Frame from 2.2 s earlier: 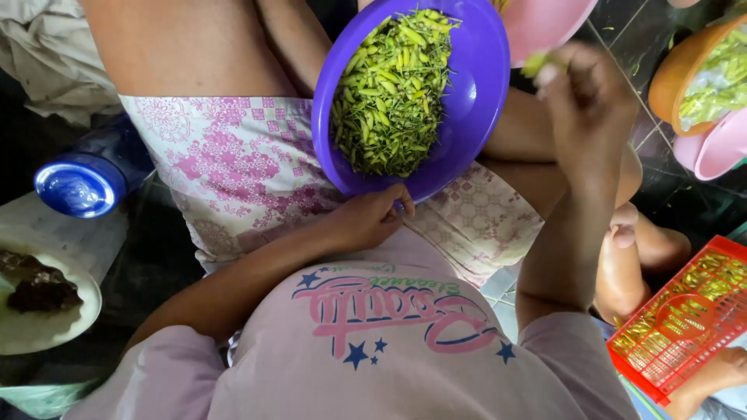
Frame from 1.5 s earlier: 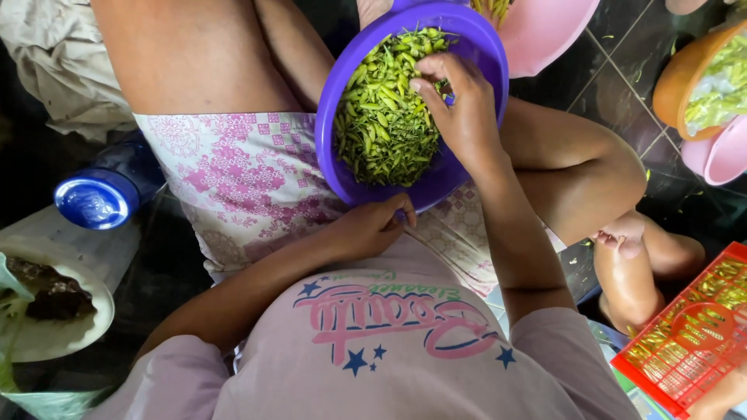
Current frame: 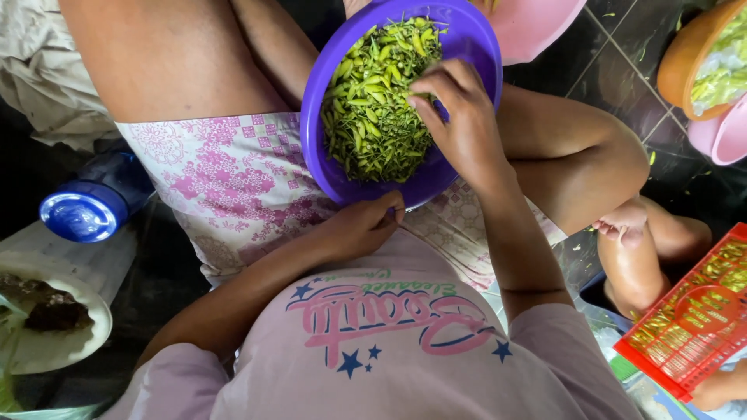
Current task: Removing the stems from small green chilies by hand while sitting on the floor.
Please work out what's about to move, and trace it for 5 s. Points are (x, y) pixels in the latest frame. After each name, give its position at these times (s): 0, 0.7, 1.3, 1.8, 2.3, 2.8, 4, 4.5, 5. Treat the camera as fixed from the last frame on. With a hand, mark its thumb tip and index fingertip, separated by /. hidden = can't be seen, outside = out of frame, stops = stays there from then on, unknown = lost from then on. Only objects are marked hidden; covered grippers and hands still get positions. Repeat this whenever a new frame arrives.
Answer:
left hand: (394, 227)/(397, 221) (394, 221)/(399, 188) (389, 216)/(406, 192) (387, 222)/(393, 219) (382, 217)/(410, 197) (383, 216)/(390, 222) (371, 212)/(392, 194) (376, 216)/(387, 216) (384, 218)/(390, 223)
right hand: (410, 100)/(416, 90) (396, 202)/(400, 193) (404, 211)/(405, 210) (374, 84)/(385, 78) (412, 122)/(405, 89) (373, 131)/(373, 130) (400, 223)/(391, 211) (467, 106)/(459, 82) (414, 58)/(408, 29)

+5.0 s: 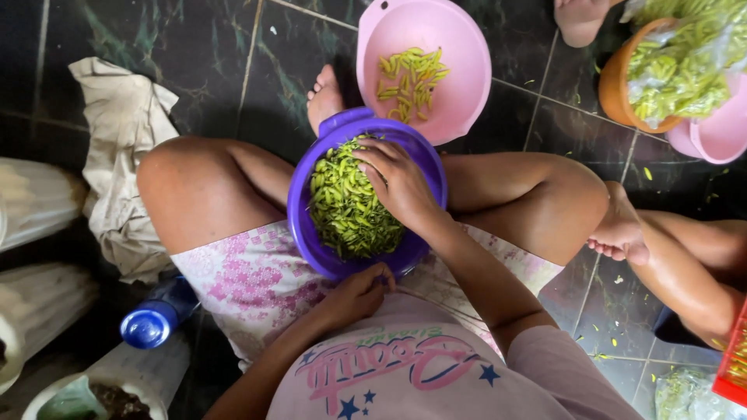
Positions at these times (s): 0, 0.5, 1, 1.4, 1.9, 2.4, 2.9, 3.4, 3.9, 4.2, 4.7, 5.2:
bunch of green chilies: hidden hidden hidden hidden hidden (517, 168) (385, 197) hidden hidden hidden hidden hidden
small green chili: hidden hidden hidden hidden hidden hidden hidden hidden (367, 249) (361, 249) (352, 249) (344, 249)
right hand: (362, 167)/(352, 153) (348, 188)/(342, 174) (353, 192)/(351, 189) (310, 199)/(302, 173) (385, 200)/(383, 187) (519, 168)/(520, 149) (395, 193)/(386, 185) (355, 242)/(343, 227) (379, 261)/(365, 245) (374, 261)/(370, 256) (371, 267)/(376, 262) (381, 240)/(377, 224)

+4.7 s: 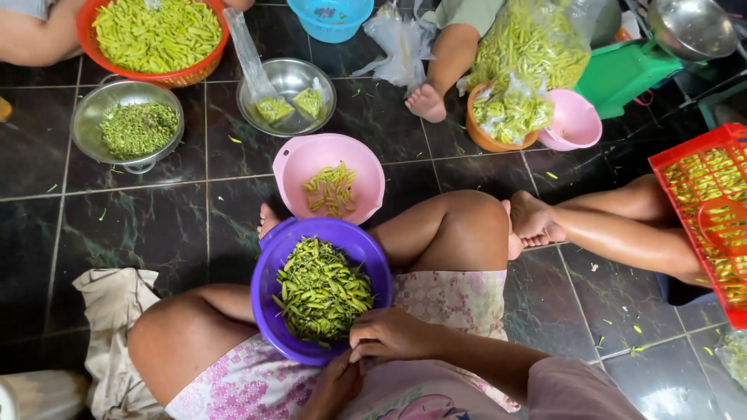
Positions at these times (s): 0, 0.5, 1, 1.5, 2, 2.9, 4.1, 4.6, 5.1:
small green chili: hidden hidden hidden hidden hidden (340, 285) (338, 351) hidden hidden
left hand: (358, 366)/(367, 367) (351, 368)/(356, 371) (348, 358)/(357, 352) (356, 363)/(363, 368) (349, 362)/(358, 366) (349, 361)/(357, 363) (347, 360)/(357, 350) (353, 365)/(359, 363) (359, 365)/(362, 375)
right hand: (355, 358)/(360, 353) (355, 330)/(346, 318) (359, 324)/(356, 324) (346, 277)/(332, 267) (299, 271)/(287, 268) (342, 292)/(331, 282) (350, 355)/(340, 351) (349, 355)/(357, 350) (356, 362)/(357, 360)

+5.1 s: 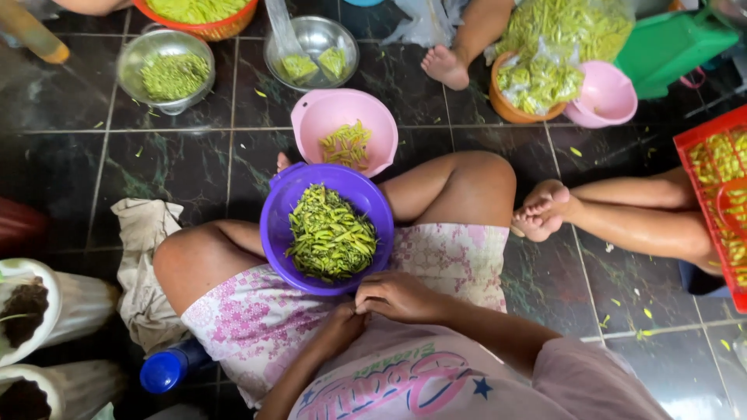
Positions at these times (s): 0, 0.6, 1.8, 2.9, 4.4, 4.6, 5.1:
left hand: (365, 315)/(367, 325) (371, 315)/(377, 320) (365, 309)/(371, 307) (365, 311)/(371, 305) (365, 308)/(372, 315) stops
right hand: (362, 307)/(364, 306) (357, 294)/(349, 286) (359, 250)/(350, 245) (351, 289)/(348, 285) (374, 248)/(377, 242) (375, 253)/(378, 243) (361, 244)/(360, 235)

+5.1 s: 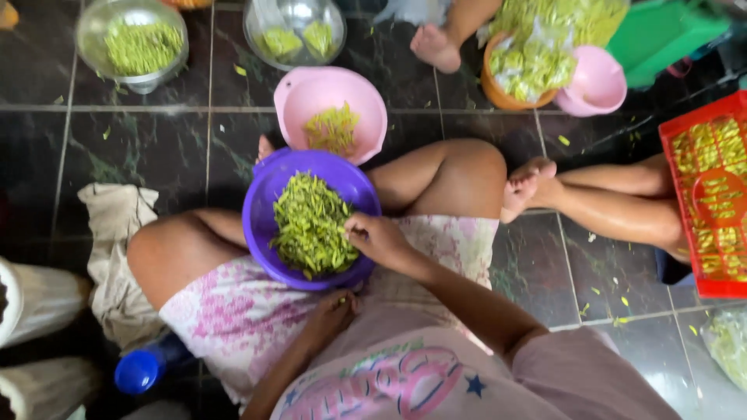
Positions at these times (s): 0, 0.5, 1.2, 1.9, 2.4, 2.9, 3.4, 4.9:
left hand: (349, 304)/(354, 311) (342, 301)/(347, 302) (344, 305)/(348, 313) (351, 309)/(356, 305) (353, 305)/(359, 299) (347, 303)/(358, 296) (343, 305)/(352, 303) (340, 303)/(351, 309)
right hand: (348, 238)/(347, 229) (349, 287)/(342, 286) (350, 292)/(352, 292) (338, 309)/(333, 298) (367, 209)/(360, 198) (363, 123)/(364, 134) (346, 232)/(345, 210) (333, 228)/(322, 199)

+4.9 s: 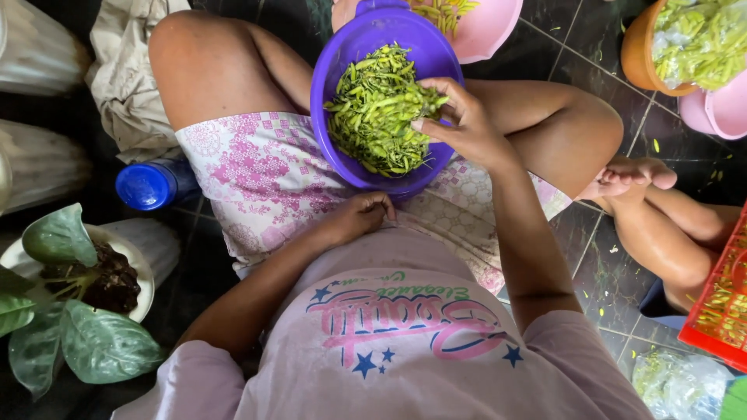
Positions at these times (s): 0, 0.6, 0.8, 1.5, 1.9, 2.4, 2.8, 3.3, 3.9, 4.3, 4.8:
small green chili: hidden hidden hidden (389, 197) (389, 204) (385, 195) (371, 203) (377, 197) hidden hidden hidden
left hand: (384, 211)/(392, 221) (379, 210)/(390, 219) (381, 212)/(392, 222) (388, 210)/(395, 211) (384, 208)/(386, 222) (386, 203)/(384, 220) (376, 201)/(376, 214) (381, 205)/(380, 216) stops
right hand: (418, 128)/(420, 86) (387, 124)/(384, 113) (393, 141)/(387, 133) (407, 197)/(408, 197) (406, 207)/(404, 204) (432, 178)/(425, 170) outside (389, 130)/(372, 98) (469, 105)/(470, 81) (398, 102)/(393, 87) (371, 142)/(369, 130)

